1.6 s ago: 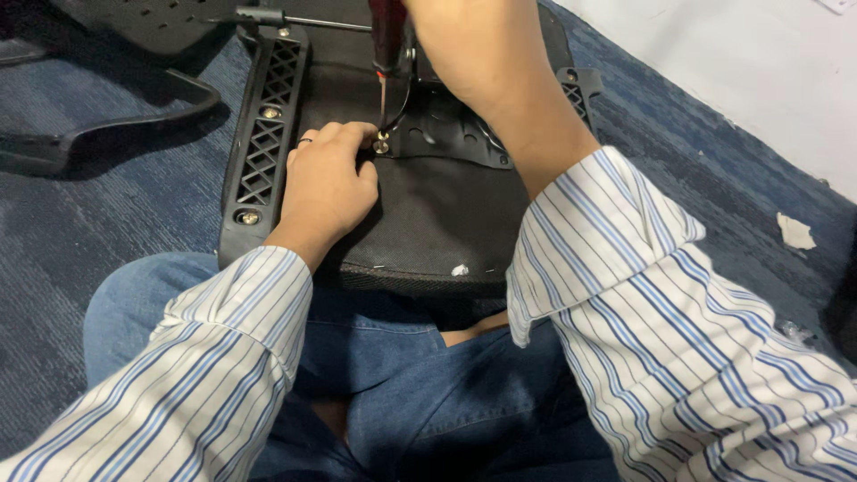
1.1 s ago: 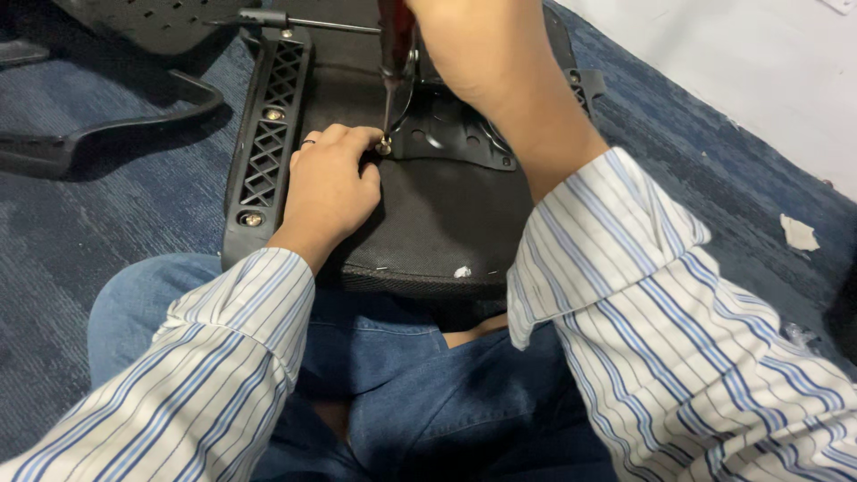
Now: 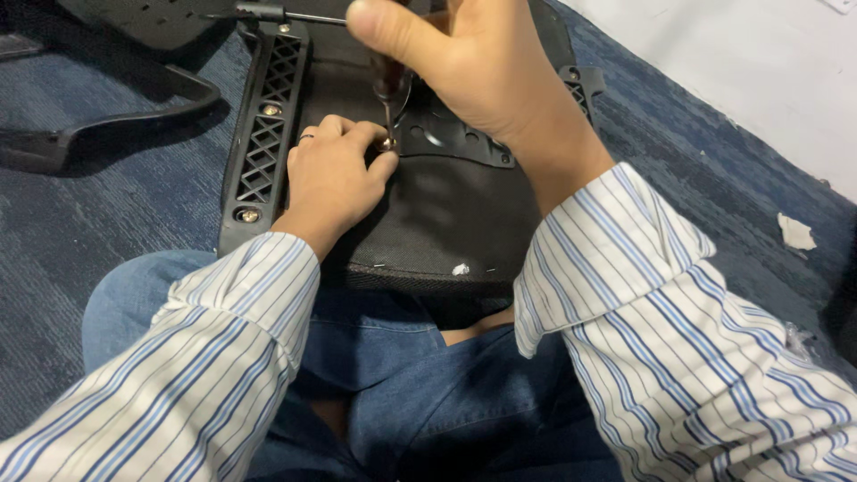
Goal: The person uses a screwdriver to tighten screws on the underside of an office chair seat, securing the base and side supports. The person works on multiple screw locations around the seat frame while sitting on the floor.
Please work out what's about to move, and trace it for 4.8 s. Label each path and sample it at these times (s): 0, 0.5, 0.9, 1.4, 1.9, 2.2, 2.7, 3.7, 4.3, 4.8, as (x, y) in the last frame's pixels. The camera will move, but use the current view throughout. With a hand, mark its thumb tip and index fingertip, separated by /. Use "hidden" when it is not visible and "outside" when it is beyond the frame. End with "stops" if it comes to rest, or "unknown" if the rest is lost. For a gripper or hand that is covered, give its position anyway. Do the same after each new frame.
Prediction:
red and black screwdriver: (390, 78) (442, 75) (460, 139) (448, 220) (448, 227) (448, 228) (444, 236) (491, 268) (724, 289) (690, 265)
brass screw: (390, 143) (393, 132) (383, 110) (398, 135) (398, 133) hidden hidden (460, 168) (723, 180) hidden
left hand: (391, 159)/(379, 141) (388, 142)/(375, 137) (387, 125)/(375, 118) (400, 139)/(396, 132) (402, 140)/(394, 133) (404, 144)/(395, 138) (405, 165)/(398, 146) (445, 194)/(449, 152) (625, 203)/(639, 176) (599, 231)/(606, 211)
right hand: (374, 20)/(382, 32) outside/(461, 24) (470, 44)/(455, 45) (400, 119)/(399, 124) (404, 131)/(399, 136) (403, 134)/(402, 142) (404, 140)/(411, 153) (469, 169)/(464, 170) (738, 191)/(734, 183) (611, 278)/(610, 283)

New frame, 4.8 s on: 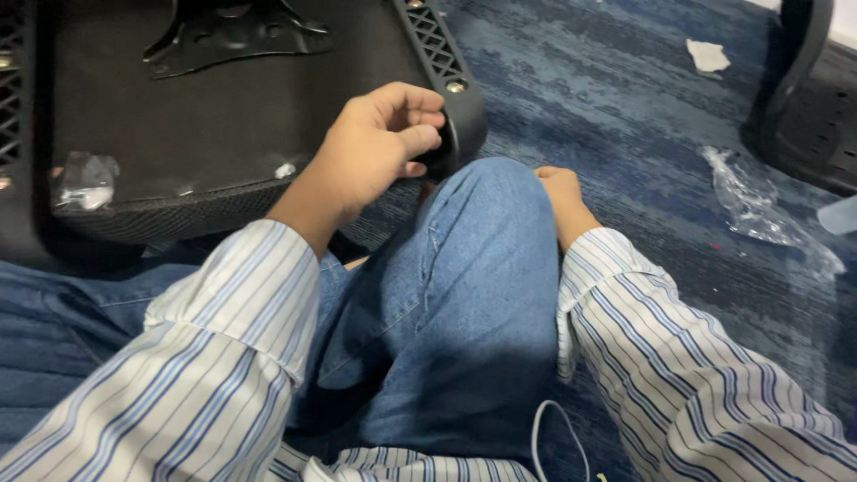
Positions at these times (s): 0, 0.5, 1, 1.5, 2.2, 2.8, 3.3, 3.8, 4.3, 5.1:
red and black screwdriver: (541, 143) (505, 128) (379, 75) (372, 65) (362, 52) (296, 10) outside outside (665, 58) (720, 76)
wheeled chair base with mounting plate: (234, 29) (234, 29) outside outside outside outside outside outside (637, 40) outside
left hand: (437, 132)/(445, 106) (200, 70)/(158, 20) (170, 78)/(125, 24) (182, 70)/(162, 52) (262, 115)/(192, 76) (270, 108)/(199, 58) unknown
right hand: (520, 177)/(521, 182) (423, 48)/(430, 39) (255, 0)/outside (275, 44)/(307, 39) outside outside outside outside outside outside

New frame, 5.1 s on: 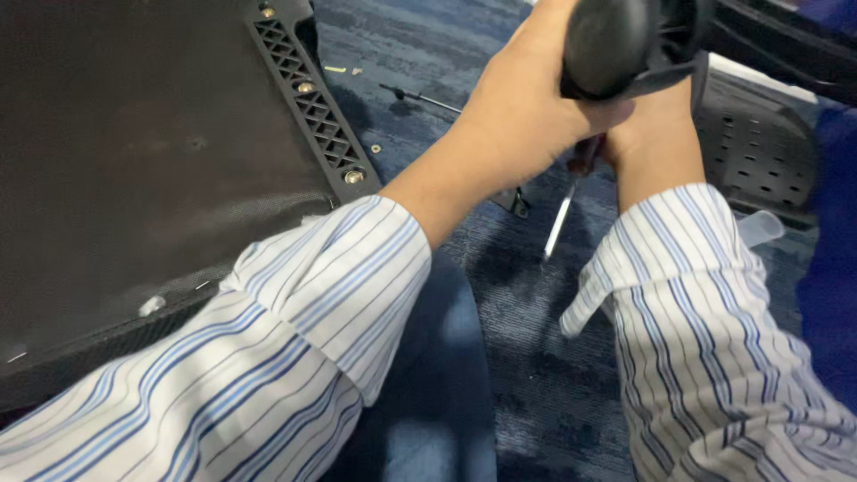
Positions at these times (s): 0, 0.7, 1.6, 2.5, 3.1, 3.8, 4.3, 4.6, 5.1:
red and black screwdriver: (580, 167) (614, 208) (387, 204) (343, 137) (163, 176) outside outside outside outside
wheeled chair base with mounting plate: (629, 60) (544, 58) (517, 66) stops
black chair seat with armrests: (134, 154) (134, 154) (134, 154) (123, 133) (122, 124) (142, 128) (121, 115) (122, 108) (99, 89)
left hand: (627, 99)/outside (511, 171)/(504, 102) (303, 184)/(293, 177) outside outside outside/(11, 273) outside outside outside
right hand: (610, 34)/(580, 63) (687, 67)/(621, 87) (410, 154)/(395, 173) (313, 128)/(331, 135) (127, 125)/(136, 129) outside outside outside outside

